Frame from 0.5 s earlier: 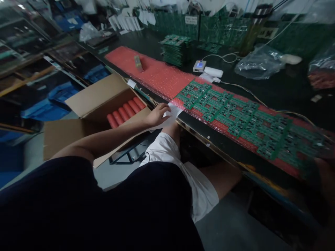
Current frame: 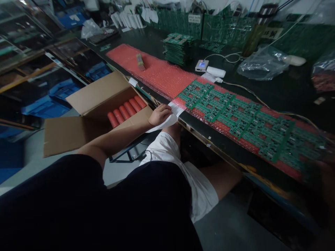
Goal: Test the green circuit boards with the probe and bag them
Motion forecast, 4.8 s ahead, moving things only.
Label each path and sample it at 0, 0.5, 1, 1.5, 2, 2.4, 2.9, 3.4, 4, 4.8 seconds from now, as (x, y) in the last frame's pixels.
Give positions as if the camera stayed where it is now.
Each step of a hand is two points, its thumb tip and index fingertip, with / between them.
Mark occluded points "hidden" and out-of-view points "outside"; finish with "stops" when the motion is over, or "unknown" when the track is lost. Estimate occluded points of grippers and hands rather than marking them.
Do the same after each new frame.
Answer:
long white label strip: (171, 116) (173, 117) (189, 116) (189, 116) (189, 116) (189, 116) (189, 116) (189, 116) (167, 117) (167, 116)
test probe with thin cable: hidden (285, 112) (285, 108) (292, 111) (293, 110) (290, 109) (279, 100) (272, 97) (277, 98) (274, 99)
left hand: (171, 113)/(171, 115) (175, 113)/(176, 113) (302, 164)/(302, 170) (304, 166)/(302, 168) (305, 166)/(307, 165) (305, 182)/(303, 174) (205, 115)/(201, 110) unknown

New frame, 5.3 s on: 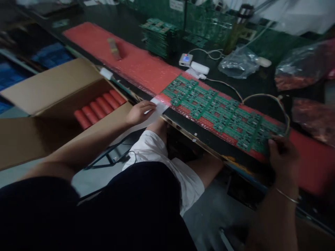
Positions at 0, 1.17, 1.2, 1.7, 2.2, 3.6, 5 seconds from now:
long white label strip: (152, 116) (154, 103) (154, 103) (154, 103) (154, 103) (154, 103) (150, 113)
test probe with thin cable: (250, 97) (251, 93) (251, 93) (253, 92) (253, 92) (243, 100) (242, 102)
left hand: (155, 110)/(156, 111) (263, 124)/(261, 127) (263, 124)/(262, 127) (260, 127)/(260, 130) (260, 125)/(264, 129) (151, 115)/(148, 116) (154, 113)/(156, 113)
right hand: (269, 141)/(270, 140) (270, 137)/(265, 134) (270, 137)/(264, 135) (268, 136)/(266, 132) (268, 136)/(266, 132) (257, 109)/(257, 113) (256, 112)/(259, 116)

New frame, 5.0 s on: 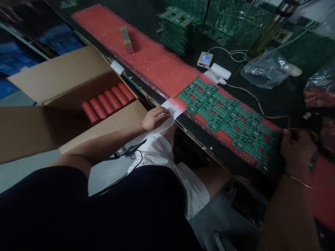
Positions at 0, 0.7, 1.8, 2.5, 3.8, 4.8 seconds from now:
long white label strip: (166, 119) (185, 122) (185, 122) (185, 122) (185, 122) (170, 116)
left hand: (170, 117)/(170, 117) (224, 119)/(220, 120) (266, 130)/(262, 132) (271, 134)/(272, 130) (223, 117)/(219, 114) (172, 119)/(171, 120)
right hand: (283, 131)/(285, 135) (285, 128)/(282, 131) (283, 126)/(278, 128) (283, 128)/(280, 126) (275, 153)/(272, 155) (269, 155)/(275, 159)

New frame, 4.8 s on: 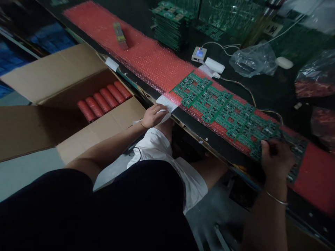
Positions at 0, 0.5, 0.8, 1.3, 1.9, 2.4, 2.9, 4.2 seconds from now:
long white label strip: (164, 109) (165, 109) (171, 108) (191, 116) (191, 116) (191, 116) (191, 116) (145, 119)
test probe with thin cable: (255, 106) (256, 108) (258, 108) (262, 108) (265, 109) (265, 109) (251, 88) (257, 98)
left hand: (167, 113)/(167, 115) (166, 113)/(166, 114) (173, 114)/(173, 115) (252, 145)/(252, 149) (253, 146)/(250, 147) (252, 162)/(256, 151) (188, 109)/(194, 103) (175, 110)/(181, 110)
right hand: (260, 143)/(266, 146) (261, 142)/(266, 147) (264, 142)/(267, 146) (277, 140)/(272, 142) (278, 140)/(272, 143) (273, 134)/(268, 135) (258, 130)/(254, 130) (260, 131)/(260, 133)

